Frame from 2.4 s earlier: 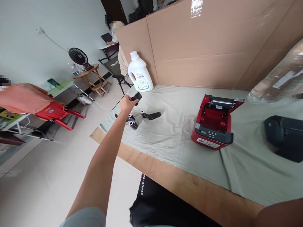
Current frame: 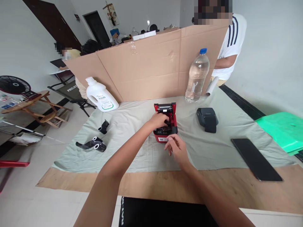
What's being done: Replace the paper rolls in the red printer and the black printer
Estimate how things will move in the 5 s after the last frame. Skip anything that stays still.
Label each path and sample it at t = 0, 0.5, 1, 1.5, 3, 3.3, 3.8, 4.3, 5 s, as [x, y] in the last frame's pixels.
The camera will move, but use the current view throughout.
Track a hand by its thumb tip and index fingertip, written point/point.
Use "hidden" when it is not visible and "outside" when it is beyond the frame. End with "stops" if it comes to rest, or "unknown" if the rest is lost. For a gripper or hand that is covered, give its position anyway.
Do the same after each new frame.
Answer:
left hand: [167, 124]/[168, 122] [165, 136]/[169, 133] [164, 139]/[169, 137] [164, 139]/[168, 137] [163, 136]/[164, 137] [163, 136]/[165, 139] [161, 135]/[163, 137] [164, 135]/[163, 136] [153, 123]/[153, 120]
right hand: [169, 137]/[167, 141] [187, 114]/[184, 114] [175, 107]/[174, 106] [175, 122]/[176, 113] stops

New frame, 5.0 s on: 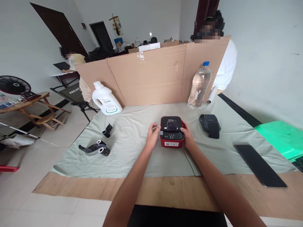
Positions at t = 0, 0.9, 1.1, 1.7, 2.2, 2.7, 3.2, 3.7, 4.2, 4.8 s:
red printer with black lid: [171, 132] [172, 132] [172, 133] [172, 132] [149, 129] [115, 118] stops
small black printer: [210, 125] [210, 125] [210, 125] [210, 125] [210, 125] [210, 125] [210, 125] [210, 125] [191, 125] [171, 134]
left hand: [160, 128]/[159, 125] [163, 129]/[163, 125] [163, 129]/[163, 126] [171, 134]/[165, 124] [146, 131]/[143, 120] [111, 117]/[113, 111] [109, 116]/[110, 114] [104, 123]/[99, 117] [155, 140]/[156, 135] [163, 140]/[166, 130]

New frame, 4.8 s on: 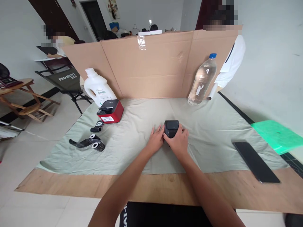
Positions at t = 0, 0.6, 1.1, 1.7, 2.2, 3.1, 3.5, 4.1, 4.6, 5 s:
black paper roll with white core: hidden hidden hidden [173, 128] [188, 127] [217, 125] [216, 127] [211, 124] [115, 123] [109, 133]
right hand: [166, 134]/[180, 124] [165, 135]/[182, 126] [166, 134]/[180, 127] [182, 121]/[177, 117] unknown

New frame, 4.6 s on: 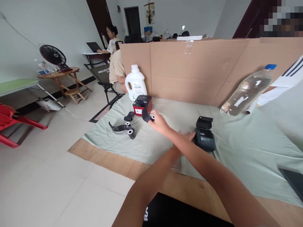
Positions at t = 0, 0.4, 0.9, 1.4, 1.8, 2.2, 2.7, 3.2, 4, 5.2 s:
black paper roll with white core: [150, 117] [140, 125] stops
black paper roll with white core: [131, 134] [131, 134] [137, 133] [200, 137] [213, 134] [205, 133] [204, 132] [204, 135] hidden hidden
left hand: [194, 143]/[195, 133] [193, 142]/[196, 133] [192, 141]/[196, 133] [196, 138]/[197, 132] [199, 148]/[209, 147] [204, 148]/[208, 146] [205, 147]/[208, 145] [204, 147]/[207, 144] [206, 151]/[210, 150] [207, 157]/[213, 153]
right hand: [150, 121]/[149, 115] [139, 125]/[138, 119] [141, 135]/[136, 132] [205, 144]/[210, 138] [215, 138]/[213, 130] [208, 134]/[202, 128] [207, 133]/[202, 128] [208, 129]/[210, 126] [210, 137]/[208, 135] [199, 137]/[207, 129]

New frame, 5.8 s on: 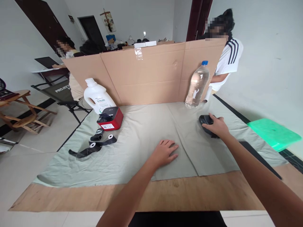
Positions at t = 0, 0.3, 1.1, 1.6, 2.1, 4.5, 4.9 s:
red printer with black lid: [110, 119] [110, 119] [109, 118] [151, 123] [170, 135] [169, 131] [170, 131]
left hand: [177, 155]/[178, 147] [176, 152]/[177, 145] [100, 115]/[104, 120] [140, 125]/[143, 130] [160, 139]/[159, 134] [155, 140]/[161, 135] [155, 141]/[163, 138]

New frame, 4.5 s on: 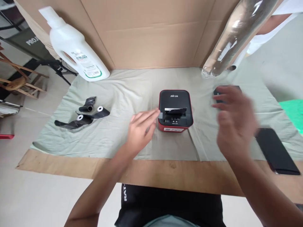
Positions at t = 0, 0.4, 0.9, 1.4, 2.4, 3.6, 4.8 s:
black paper roll with white core: hidden hidden [175, 114] [172, 110] [99, 85] [109, 93] [109, 93]
black paper roll with white core: [101, 112] [101, 112] [101, 112] [101, 112] [101, 112] [145, 116] [175, 115]
left hand: [154, 121]/[163, 114] [154, 121]/[165, 118] [161, 118]/[168, 110] [169, 131]/[175, 120] [167, 122]/[165, 108] [160, 121]/[157, 109] [171, 132]/[178, 132]
right hand: [209, 110]/[213, 90] [190, 106]/[186, 95] [198, 87]/[182, 86] [176, 107]/[173, 108] [105, 86]/[107, 82] [147, 112]/[143, 107] [191, 91]/[183, 85]

